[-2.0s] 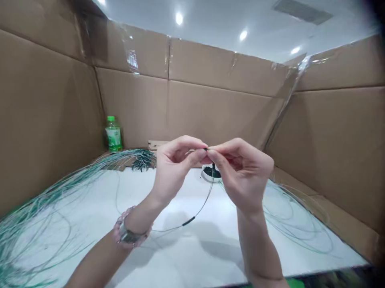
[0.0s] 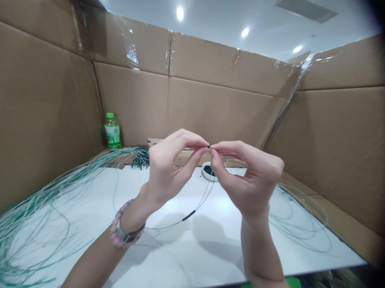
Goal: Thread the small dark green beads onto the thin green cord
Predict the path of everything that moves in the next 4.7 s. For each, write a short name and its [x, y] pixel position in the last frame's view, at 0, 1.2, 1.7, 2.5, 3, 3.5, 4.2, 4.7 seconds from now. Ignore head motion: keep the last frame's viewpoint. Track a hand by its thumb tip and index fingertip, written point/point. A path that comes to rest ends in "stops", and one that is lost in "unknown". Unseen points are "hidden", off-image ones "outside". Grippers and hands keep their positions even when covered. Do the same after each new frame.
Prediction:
thin green cord with dark beads: [189, 216] [190, 218] [188, 218] [188, 228] [187, 227] [187, 226] [187, 220] [194, 215]
left hand: [206, 151]/[209, 151] [206, 148]/[205, 153] [201, 146]/[201, 153] [201, 151]/[200, 156] [200, 153]/[198, 157] [203, 152]/[198, 160] [199, 149]/[193, 162] [200, 176]/[196, 175]
right hand: [216, 152]/[210, 158] [213, 153]/[211, 151] [206, 154]/[203, 152] [207, 157]/[207, 158] [204, 157]/[204, 158] [205, 157]/[205, 159] [199, 161]/[199, 158] [213, 142]/[215, 146]

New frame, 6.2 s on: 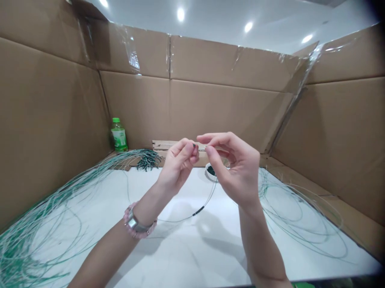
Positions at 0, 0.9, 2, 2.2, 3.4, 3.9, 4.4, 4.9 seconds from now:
thin green cord with dark beads: [199, 211] [193, 215] [185, 221] [185, 222] [185, 219] [185, 221] [184, 218] [186, 217]
left hand: [193, 141]/[193, 152] [202, 161]/[200, 164] [197, 152]/[198, 152] [198, 150]/[197, 151] [202, 155]/[203, 156] [199, 152]/[198, 154] [200, 155]/[199, 156] [197, 155]/[199, 157]
right hand: [207, 149]/[207, 152] [205, 163]/[202, 167] [201, 158]/[201, 157] [203, 156]/[205, 155] [203, 161]/[202, 159] [204, 158]/[202, 155] [210, 158]/[206, 164] [208, 157]/[202, 162]

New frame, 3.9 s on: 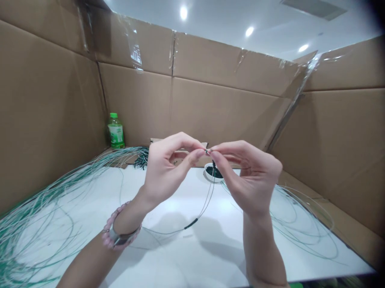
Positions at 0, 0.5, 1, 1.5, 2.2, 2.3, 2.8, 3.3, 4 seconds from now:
thin green cord with dark beads: [191, 224] [191, 221] [192, 219] [190, 223] [187, 218] [187, 217] [185, 220] [186, 219] [183, 206]
left hand: [206, 152]/[205, 154] [207, 156]/[206, 156] [203, 155]/[205, 157] [200, 150]/[200, 156] [188, 141]/[188, 148] [190, 143]/[191, 150] [191, 143]/[190, 149] [190, 139]/[188, 145] [206, 148]/[208, 155]
right hand: [211, 158]/[211, 155] [217, 158]/[214, 165] [214, 157]/[209, 163] [202, 156]/[202, 160] [193, 166]/[196, 167] [194, 161]/[192, 156] [197, 158]/[196, 164] [200, 155]/[200, 160] [213, 133]/[208, 138]

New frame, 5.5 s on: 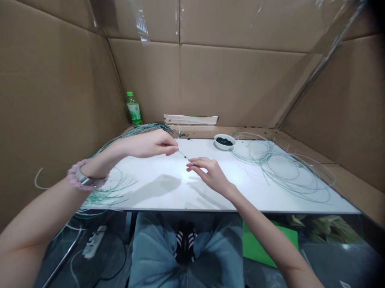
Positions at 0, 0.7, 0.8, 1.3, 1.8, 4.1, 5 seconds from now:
left hand: [177, 151]/[162, 154] [175, 157]/[161, 159] [170, 150]/[153, 152] [153, 138]/[136, 143] [150, 133]/[136, 138] [97, 150]/[91, 145] [237, 163]/[235, 159]
right hand: [190, 168]/[186, 172] [174, 157]/[167, 164] [180, 162]/[175, 170] [192, 171]/[189, 182] [194, 165]/[188, 176] [173, 111]/[174, 110] [270, 170]/[271, 170]

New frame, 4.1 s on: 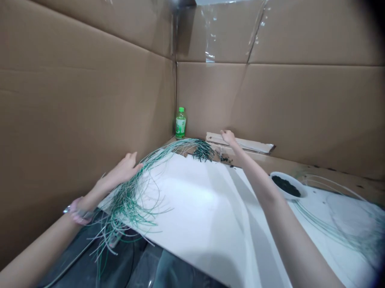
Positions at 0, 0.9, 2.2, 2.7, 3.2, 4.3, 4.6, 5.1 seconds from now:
thin pale green cord: hidden [369, 259] hidden hidden [263, 174] [248, 172] [239, 170] [244, 176]
left hand: [145, 162]/[141, 154] [309, 228]/[304, 218] [364, 192]/[367, 177] [253, 130]/[246, 103] [297, 175]/[294, 111] [186, 147]/[184, 154] [175, 145]/[176, 150] [174, 152]/[171, 154]
right hand: [220, 132]/[221, 130] [384, 270]/outside unknown

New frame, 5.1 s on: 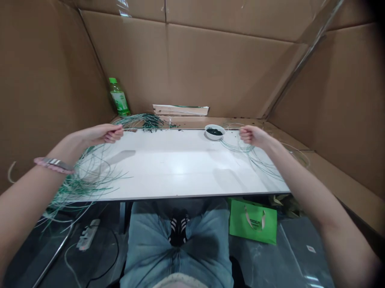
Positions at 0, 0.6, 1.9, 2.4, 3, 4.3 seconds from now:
thin pale green cord: [180, 129] [148, 146] [171, 178] [182, 167] [182, 159] [169, 143]
left hand: [116, 126]/[111, 127] [85, 131]/[99, 152] [168, 160]/[172, 154] [185, 161]/[183, 169] [184, 152]/[183, 161] [167, 143]/[166, 149]
right hand: [237, 125]/[239, 133] [183, 55]/[177, 48] [185, 152]/[183, 168] [192, 155]/[183, 150] [182, 145]/[181, 141] [211, 131]/[212, 130]

